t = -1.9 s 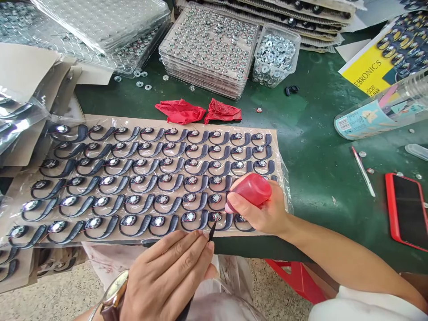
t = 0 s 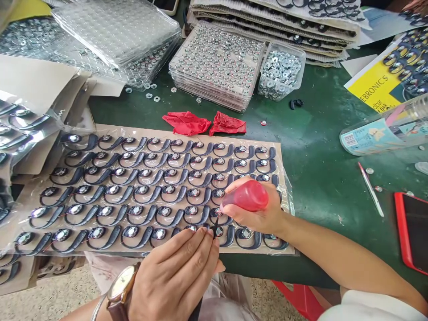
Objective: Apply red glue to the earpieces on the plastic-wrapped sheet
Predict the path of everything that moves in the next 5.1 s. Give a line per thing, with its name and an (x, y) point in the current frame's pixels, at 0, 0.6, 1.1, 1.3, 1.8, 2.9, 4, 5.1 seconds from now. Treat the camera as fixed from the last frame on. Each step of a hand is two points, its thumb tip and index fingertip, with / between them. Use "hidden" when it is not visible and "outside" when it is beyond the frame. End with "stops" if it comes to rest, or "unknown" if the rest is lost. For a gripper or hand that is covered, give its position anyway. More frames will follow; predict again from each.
red glue squeeze bottle: (247, 196) (254, 186) (253, 186) (257, 186) (251, 193) (248, 170) (253, 163) (254, 162)
black tweezers: (214, 231) (215, 229) (214, 227) (214, 227) (185, 253) (215, 206) (216, 204) (215, 201)
left hand: (212, 267)/(219, 249) (209, 270)/(217, 248) (207, 264)/(217, 247) (202, 259)/(216, 244) (201, 239)/(214, 235) (213, 234)/(221, 219) (207, 233)/(219, 219) (206, 224)/(219, 216)
right hand: (223, 211)/(231, 204) (229, 196)/(233, 191) (229, 194)/(236, 201) (232, 193)/(235, 196) (225, 205)/(230, 200) (226, 186)/(229, 174) (229, 174)/(232, 169) (233, 171)/(236, 181)

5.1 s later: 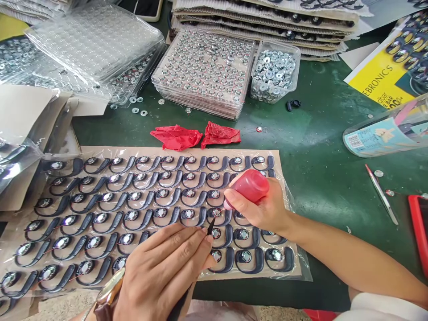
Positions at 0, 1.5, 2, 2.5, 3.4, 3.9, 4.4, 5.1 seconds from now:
red glue squeeze bottle: (249, 186) hidden (315, 162) stops
black tweezers: (209, 229) (164, 272) (262, 215) (257, 225) (247, 252) (298, 189) (263, 138) (205, 120)
small glue-stained red cloth: (221, 135) (221, 135) (221, 135) (221, 135) (221, 135) (221, 135) (221, 135) (223, 152)
left hand: (199, 261)/(214, 248) (188, 253)/(200, 242) (225, 266)/(219, 202) (218, 242)/(219, 217) (213, 230)/(216, 217) (211, 234)/(217, 218) (211, 220)/(218, 218) (219, 106)/(227, 126)
right hand: (226, 195)/(231, 204) (310, 163)/(302, 165) (235, 216)/(232, 209) (238, 221)/(230, 213) (229, 235)/(222, 229) (273, 196)/(265, 186) (245, 140)/(240, 136) (245, 166)/(229, 152)

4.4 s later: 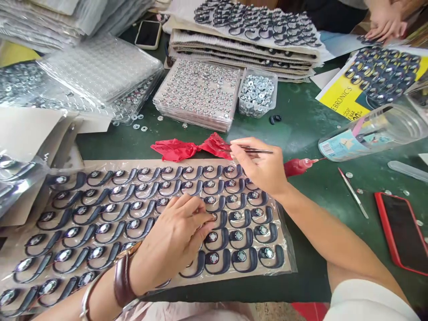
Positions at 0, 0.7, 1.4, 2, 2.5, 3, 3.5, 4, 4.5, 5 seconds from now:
red glue squeeze bottle: (298, 167) (298, 167) (263, 147) (227, 125) (222, 139) (221, 141) (221, 143) (225, 139) stops
black tweezers: (249, 150) (202, 138) (182, 203) (199, 173) (204, 188) (205, 192) (205, 191) (204, 190) (203, 191) (194, 190)
small glue-stained red cloth: (217, 145) (217, 161) (217, 129) stops
left hand: (208, 223)/(214, 221) (212, 128)/(220, 141) (191, 199)/(198, 181) (198, 196)/(203, 181) (205, 192)/(212, 182) (207, 194)/(213, 184) (207, 193)/(213, 184) (207, 192)/(212, 183) (206, 192)/(212, 182) (199, 184)/(209, 175)
right hand: (235, 152)/(231, 148) (236, 173)/(222, 162) (284, 150)/(276, 154) (223, 108)/(218, 128) (207, 147)/(211, 148) (205, 149)/(212, 151) (205, 151)/(212, 151) (210, 144)/(217, 150) (208, 144)/(214, 150) (211, 139)/(216, 148)

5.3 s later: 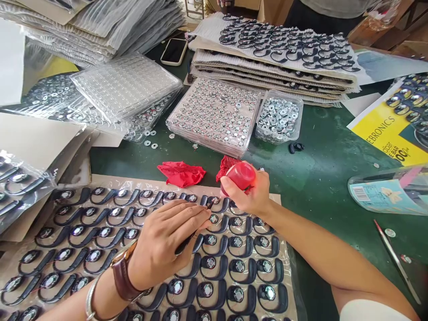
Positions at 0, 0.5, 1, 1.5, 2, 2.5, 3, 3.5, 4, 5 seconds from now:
red glue squeeze bottle: (239, 176) (239, 177) (234, 184) (258, 174) (237, 203) (237, 202) (239, 198) (241, 198) (243, 198) (237, 207)
black tweezers: (192, 232) (191, 231) (183, 218) (186, 232) (206, 240) (207, 241) (207, 240) (207, 239) (208, 239) (175, 247)
left hand: (198, 224)/(213, 218) (199, 223)/(213, 218) (197, 213)/(207, 211) (198, 222)/(210, 218) (193, 278)/(211, 254) (194, 284)/(213, 257) (192, 284)/(213, 257) (193, 280)/(212, 255) (195, 273)/(212, 253) (193, 236)/(203, 235)
right hand: (223, 179)/(229, 189) (221, 182)/(229, 191) (214, 194)/(223, 187) (245, 177)/(242, 177) (218, 213)/(224, 202) (218, 210)/(225, 206) (222, 203)/(227, 205) (222, 203)/(227, 202) (224, 204)/(229, 201) (218, 217)/(224, 209)

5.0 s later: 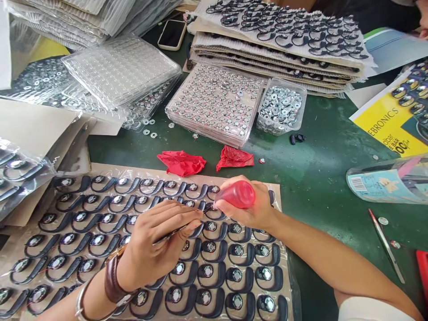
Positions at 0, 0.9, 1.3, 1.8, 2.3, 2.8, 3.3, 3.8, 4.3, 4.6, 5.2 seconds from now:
red glue squeeze bottle: (237, 194) (244, 212) (237, 216) (241, 209) (241, 207) (244, 208) (238, 222) (288, 201) (275, 171) (268, 177) (273, 172)
black tweezers: (177, 231) (203, 254) (206, 251) (207, 249) (206, 249) (188, 282) (172, 263) (183, 289) (236, 205) (240, 204) (241, 204)
left hand: (193, 222)/(204, 220) (188, 292)/(208, 267) (195, 296)/(212, 268) (192, 294)/(211, 266) (193, 290)/(211, 264) (190, 276)/(209, 262) (191, 249)/(202, 250) (197, 271)/(215, 263) (230, 229)/(242, 217) (236, 244)/(248, 224) (234, 240)/(247, 223)
right hand: (218, 203)/(224, 196) (224, 220)/(227, 208) (216, 227)/(223, 216) (223, 217)/(229, 211) (221, 214)/(227, 210) (226, 212)/(230, 219) (216, 238)/(225, 223) (277, 200)/(270, 198) (261, 171)/(261, 176) (250, 181)/(252, 177) (257, 173)/(258, 173)

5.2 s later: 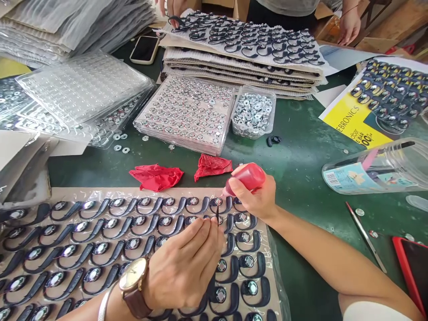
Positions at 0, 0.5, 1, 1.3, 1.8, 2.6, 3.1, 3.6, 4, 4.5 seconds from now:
red glue squeeze bottle: (246, 179) (244, 178) (248, 179) (246, 182) (258, 182) (244, 205) (251, 200) (250, 198) (250, 200) (262, 205)
black tweezers: (217, 217) (216, 216) (205, 242) (197, 239) (190, 245) (217, 237) (217, 236) (214, 238) (197, 266) (185, 275)
left hand: (209, 259)/(224, 237) (209, 253)/(223, 234) (207, 239)/(220, 230) (199, 232)/(216, 225) (199, 240)/(215, 231) (209, 298)/(224, 266) (203, 297)/(223, 264) (203, 275)/(220, 255) (198, 262)/(218, 252) (194, 266)/(214, 256)
right hand: (229, 183)/(232, 182) (227, 183)/(232, 186) (231, 181)/(236, 189) (229, 184)/(234, 191) (243, 186)/(244, 191) (224, 213)/(232, 209) (231, 204)/(235, 203) (232, 202)/(236, 208) (230, 205)/(236, 209) (242, 216)/(245, 212)

